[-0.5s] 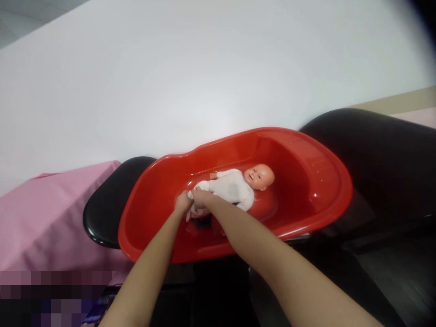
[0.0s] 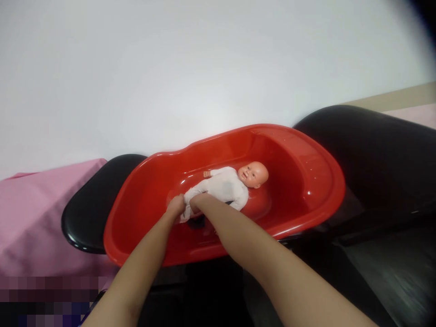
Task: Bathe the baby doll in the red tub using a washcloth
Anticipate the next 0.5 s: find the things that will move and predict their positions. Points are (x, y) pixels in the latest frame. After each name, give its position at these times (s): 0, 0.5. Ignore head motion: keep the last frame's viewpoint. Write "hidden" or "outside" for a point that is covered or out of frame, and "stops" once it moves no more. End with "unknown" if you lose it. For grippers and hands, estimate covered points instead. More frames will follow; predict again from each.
white washcloth: (187, 210) (191, 196)

